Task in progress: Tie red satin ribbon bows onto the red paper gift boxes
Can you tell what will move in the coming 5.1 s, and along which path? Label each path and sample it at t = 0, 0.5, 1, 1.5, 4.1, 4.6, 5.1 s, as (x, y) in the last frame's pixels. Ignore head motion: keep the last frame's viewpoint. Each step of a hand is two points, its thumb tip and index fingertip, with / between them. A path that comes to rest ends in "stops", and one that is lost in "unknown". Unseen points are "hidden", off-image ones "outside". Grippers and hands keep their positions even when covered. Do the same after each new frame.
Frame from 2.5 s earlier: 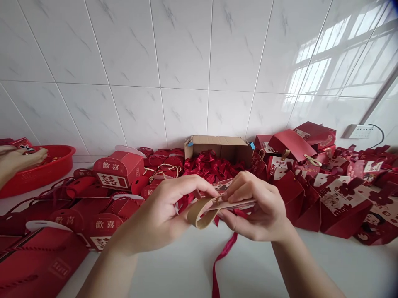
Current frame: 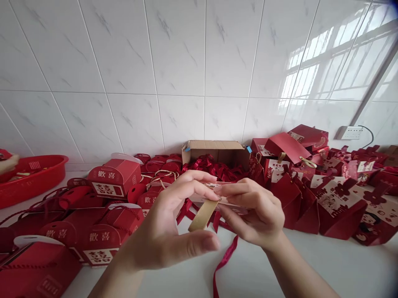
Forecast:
red cartoon-couple gift box with gold handle: (219, 201) (219, 206) (212, 218) (198, 237) hidden hidden hidden
small red gift box with rounded flaps: (116, 178) (116, 178) (116, 178) (116, 178) (116, 178) (110, 171) (192, 233)
left hand: (223, 251)/(220, 202) (211, 244)/(220, 203) (203, 207)/(213, 187) (205, 188)/(201, 189) unknown
right hand: (223, 204)/(230, 210) (220, 205)/(229, 210) (214, 202)/(219, 196) (201, 212)/(203, 196) unknown

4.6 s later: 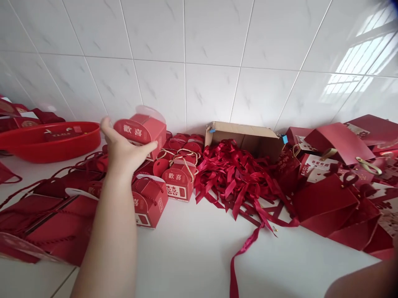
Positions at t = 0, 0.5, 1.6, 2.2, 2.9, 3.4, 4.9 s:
small red gift box with rounded flaps: (143, 133) (225, 222) (229, 206) (225, 209) stops
red satin ribbon: hidden hidden hidden (268, 165) (245, 158) (222, 151) hidden
left hand: (159, 142)/(109, 118) (204, 236)/(220, 184) (215, 200)/(219, 175) (258, 178)/(250, 157) (227, 147)/(225, 156) (161, 130)/(167, 123) unknown

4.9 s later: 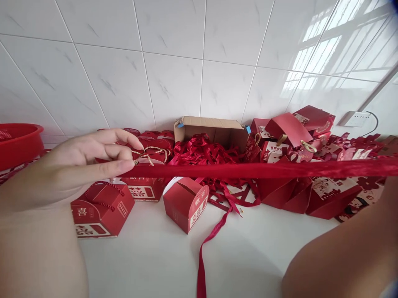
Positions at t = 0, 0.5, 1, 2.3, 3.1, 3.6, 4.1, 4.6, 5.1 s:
red satin ribbon: hidden hidden hidden (247, 211) (243, 211) (243, 211) (241, 209) (240, 209) (235, 208)

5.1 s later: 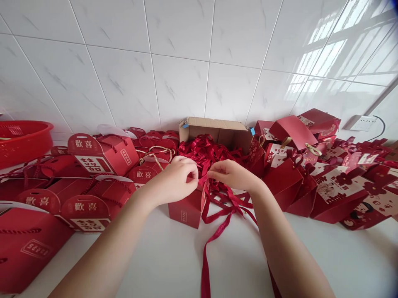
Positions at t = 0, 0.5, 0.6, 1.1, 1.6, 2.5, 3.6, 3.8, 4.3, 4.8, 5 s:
small red gift box with rounded flaps: (187, 206) (188, 202) (188, 202) (190, 203) (195, 207) (196, 209) (197, 209) (198, 209) (198, 209) (194, 208) (194, 208)
red satin ribbon: (239, 207) (234, 200) (238, 208) (252, 177) (216, 198) (217, 203) (219, 204) (219, 204) (218, 205) (206, 188) (204, 187)
left hand: (197, 179)/(193, 185) (187, 172)/(181, 173) (184, 181)/(178, 177) (186, 181)/(180, 187) (187, 182)/(186, 182) (187, 187)/(192, 181) (185, 188)/(186, 186) (185, 188)/(186, 187) (187, 184)/(184, 191) (175, 163)/(174, 169) (156, 142)/(155, 146)
right hand: (207, 175)/(212, 183) (201, 169)/(202, 173) (213, 159)/(212, 165) (333, 128)/(328, 140) (198, 173)/(203, 182) (197, 186)/(203, 192) (197, 184)/(204, 191) (194, 183)/(202, 191) (193, 183)/(189, 190) (202, 171)/(203, 177) (218, 169)/(222, 175)

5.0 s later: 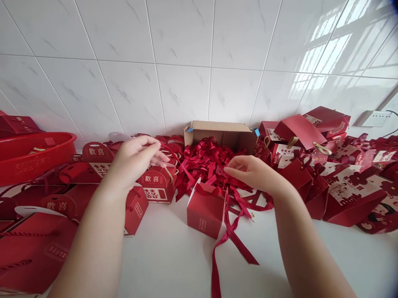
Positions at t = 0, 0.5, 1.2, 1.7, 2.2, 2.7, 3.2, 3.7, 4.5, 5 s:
small red gift box with rounded flaps: (206, 210) (206, 210) (206, 210) (206, 210) (203, 220) (198, 231) (196, 232) (195, 235) (200, 238) (200, 238)
red satin ribbon: (211, 190) (199, 188) (198, 189) (202, 189) (203, 198) (197, 209) (196, 206) (195, 207) (208, 179) (204, 170)
left hand: (164, 147)/(163, 150) (139, 135)/(142, 136) (120, 127)/(119, 134) (139, 133)/(137, 138) (144, 131)/(141, 142) (159, 147)/(161, 142) (167, 147)/(163, 142) (169, 146)/(169, 142) (212, 182)/(235, 168) (214, 187)/(188, 117)
right hand: (224, 171)/(229, 177) (222, 200)/(228, 200) (234, 194)/(232, 193) (238, 165)/(249, 177) (244, 150)/(245, 169) (241, 158)/(243, 147) (235, 156)/(236, 135) (242, 156)/(241, 136) (207, 172)/(204, 161) (207, 174)/(204, 174)

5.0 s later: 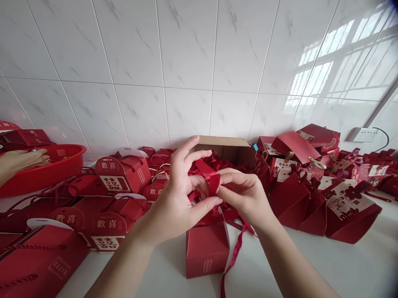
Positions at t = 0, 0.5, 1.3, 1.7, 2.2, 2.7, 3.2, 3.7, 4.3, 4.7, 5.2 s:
red satin ribbon: (211, 184) (214, 193) (210, 218) (209, 219) (209, 217) (209, 217) (213, 217) (214, 214) (218, 186) (215, 183) (212, 189)
left hand: (220, 199)/(200, 141) (209, 176)/(210, 176) (191, 164)/(190, 160) (193, 162)/(193, 158) (194, 162)/(195, 159) (192, 161)/(191, 158) (190, 159)/(191, 158) (194, 159)/(194, 159) (218, 183)/(209, 156) (213, 178)/(212, 178) (210, 183)/(209, 167)
right hand: (214, 188)/(211, 187) (227, 173)/(227, 169) (245, 161)/(250, 154) (247, 161)/(250, 159) (248, 159)/(249, 159) (247, 160)/(248, 160) (254, 157)/(255, 157) (251, 157)/(254, 158) (226, 176)/(217, 174) (219, 187)/(213, 185) (221, 182)/(214, 181)

